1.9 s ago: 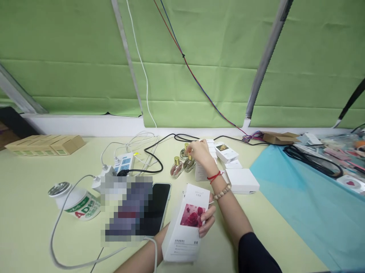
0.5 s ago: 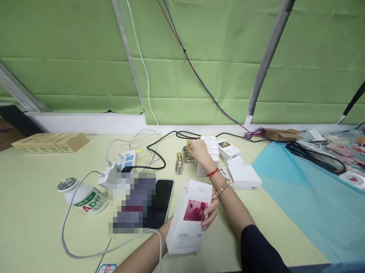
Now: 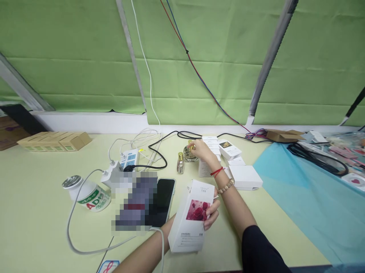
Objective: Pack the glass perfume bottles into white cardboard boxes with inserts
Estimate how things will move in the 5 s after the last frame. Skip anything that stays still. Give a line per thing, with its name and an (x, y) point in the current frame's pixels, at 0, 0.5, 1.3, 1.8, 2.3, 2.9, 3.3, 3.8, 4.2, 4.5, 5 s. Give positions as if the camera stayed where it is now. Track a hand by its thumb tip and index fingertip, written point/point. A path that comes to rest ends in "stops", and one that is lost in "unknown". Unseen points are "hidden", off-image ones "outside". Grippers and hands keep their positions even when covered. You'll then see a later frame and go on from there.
white perfume box with rose picture: (192, 216) (192, 216) (192, 219) (197, 209) (189, 204) (199, 194) (209, 215) (210, 219) (213, 223) (208, 216) (207, 188)
pink glass perfume bottle with gold cap: (181, 165) (181, 165) (183, 168) (184, 168) (184, 168) (184, 168) (184, 168) (183, 172) (193, 181) (214, 190) (229, 196)
left hand: (202, 187)/(213, 200) (202, 189)/(214, 200) (207, 194)/(215, 204) (208, 199)/(211, 209) (200, 188)/(204, 197) (192, 175)/(192, 178) (202, 196)/(204, 197) (204, 199)/(204, 201) (207, 202)/(203, 204) (199, 197)/(198, 199) (203, 183)/(194, 174)
right hand: (194, 150)/(187, 148) (190, 150)/(184, 147) (182, 163)/(181, 159) (207, 152)/(204, 145) (207, 163)/(206, 151) (205, 160)/(199, 147) (205, 142)/(197, 143) (182, 173)/(176, 167) (196, 183)/(187, 178) (215, 194)/(205, 181) (228, 196)/(224, 184)

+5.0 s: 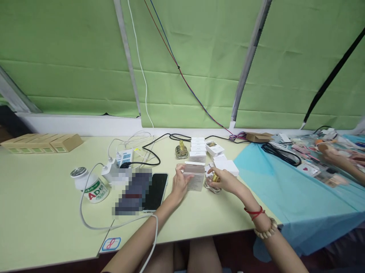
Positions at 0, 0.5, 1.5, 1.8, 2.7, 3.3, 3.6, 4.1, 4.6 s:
pink glass perfume bottle with gold cap: (213, 184) (218, 191) (198, 166) (199, 166) (199, 171) (198, 169) (199, 170) hidden hidden
left hand: (191, 172)/(184, 167) (192, 171)/(190, 168) (196, 174)/(192, 173) (196, 174)/(192, 171) (189, 171)/(189, 167) (189, 169)/(188, 161) (189, 169)/(189, 168) (190, 169)/(192, 165) (192, 171)/(196, 166)
right hand: (211, 183)/(208, 175) (216, 191)/(214, 183) (200, 166)/(196, 158) (200, 165)/(197, 156) (206, 170)/(205, 170) (209, 167)/(204, 161) (208, 169)/(205, 167) (211, 174)/(206, 171) (205, 176)/(200, 174)

